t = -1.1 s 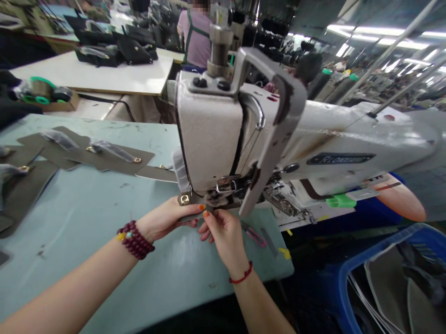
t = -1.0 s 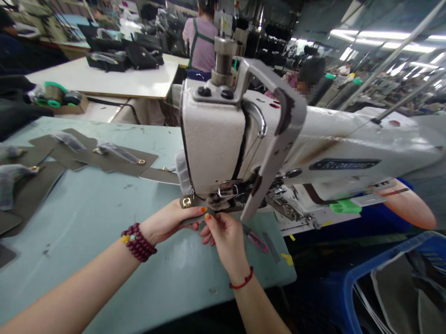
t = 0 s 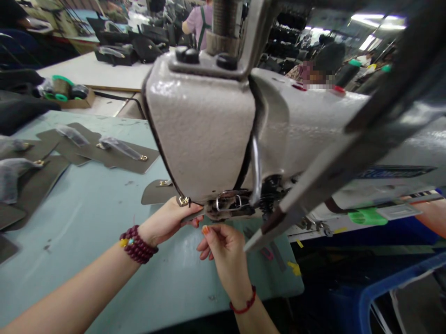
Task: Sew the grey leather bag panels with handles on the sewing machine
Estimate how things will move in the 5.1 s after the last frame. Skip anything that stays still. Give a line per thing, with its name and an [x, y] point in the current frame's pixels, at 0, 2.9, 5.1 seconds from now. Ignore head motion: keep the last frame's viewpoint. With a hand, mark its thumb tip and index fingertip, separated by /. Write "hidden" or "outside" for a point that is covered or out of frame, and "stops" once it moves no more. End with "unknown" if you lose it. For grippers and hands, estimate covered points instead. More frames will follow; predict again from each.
grey leather panel with wrapped handle: [183, 202] [167, 242] [151, 230]
left hand: [206, 208]/[202, 210] [101, 149]/[92, 106] [194, 222]/[185, 221]
right hand: [205, 225]/[200, 236] [257, 254]/[251, 259] [214, 230]/[202, 243]

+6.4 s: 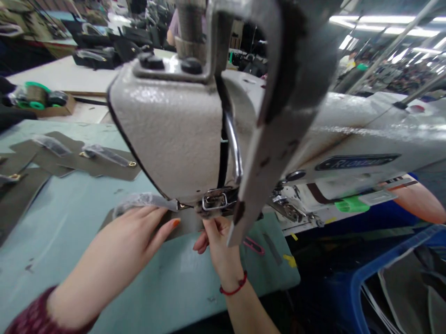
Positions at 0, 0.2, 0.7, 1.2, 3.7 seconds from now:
grey leather panel with wrapped handle: [157, 223] [163, 232] [152, 232] [155, 235] [163, 282]
left hand: [177, 230]/[176, 224] [191, 261]/[199, 253] [197, 227]/[189, 249] [200, 219]/[199, 236] [197, 212]/[201, 208]
right hand: [204, 211]/[199, 241] [203, 213]/[203, 244] [208, 215]/[207, 240] [207, 221]/[204, 237] [195, 222]/[200, 243]

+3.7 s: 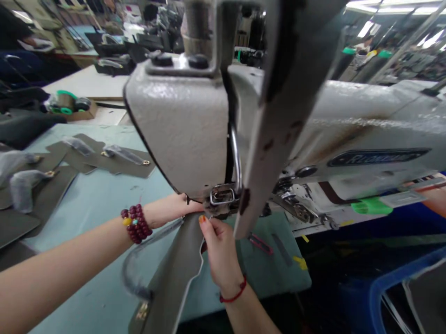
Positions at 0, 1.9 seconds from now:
grey leather panel with wrapped handle: [174, 274] [208, 281]
left hand: [206, 209]/[210, 205] [206, 230]/[213, 223]
right hand: [203, 219]/[208, 239] [216, 245]/[213, 263]

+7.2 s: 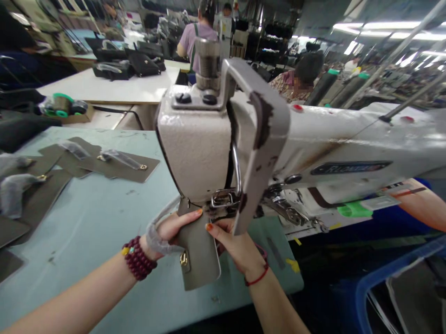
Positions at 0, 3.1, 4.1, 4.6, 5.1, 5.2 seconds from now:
grey leather panel with wrapped handle: [198, 243] [198, 231] [202, 231] [202, 237] [193, 227] [187, 230]
left hand: [203, 213]/[206, 215] [214, 228]/[205, 209] [208, 210]/[202, 196] unknown
right hand: [208, 223]/[208, 238] [228, 221]/[225, 228] [220, 217]/[220, 234] [218, 223]/[219, 242] [208, 227]/[208, 239] [209, 230]/[205, 246]

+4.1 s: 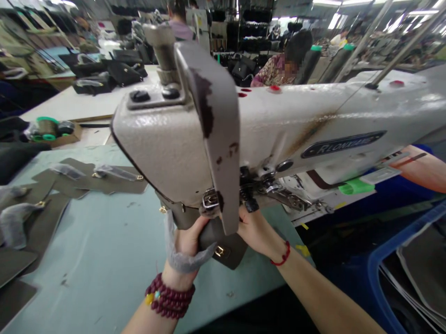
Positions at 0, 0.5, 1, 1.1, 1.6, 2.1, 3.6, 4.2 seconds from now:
grey leather panel with wrapped handle: [206, 232] [206, 238] [196, 229] [191, 233] [194, 238] [190, 230] [176, 234] [168, 237]
right hand: [221, 216]/[225, 232] [221, 222]/[224, 240] [211, 228]/[213, 240] [212, 231]/[212, 246] [214, 239]/[217, 258] [214, 229]/[213, 250] [223, 225]/[226, 245] [208, 223]/[218, 243]

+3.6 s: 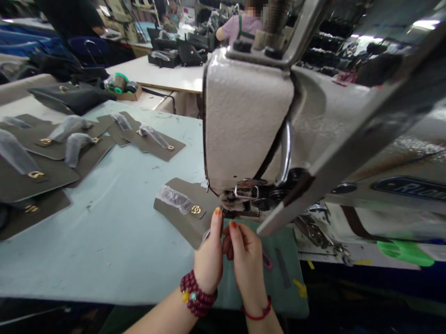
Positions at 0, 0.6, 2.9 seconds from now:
grey leather panel with wrapped handle: [185, 210] [177, 209] [174, 204]
left hand: [224, 231]/[217, 219] [194, 226]/[209, 198] [217, 205]/[216, 215]
right hand: [230, 222]/[225, 242] [217, 213]/[219, 237] [222, 228]/[205, 245]

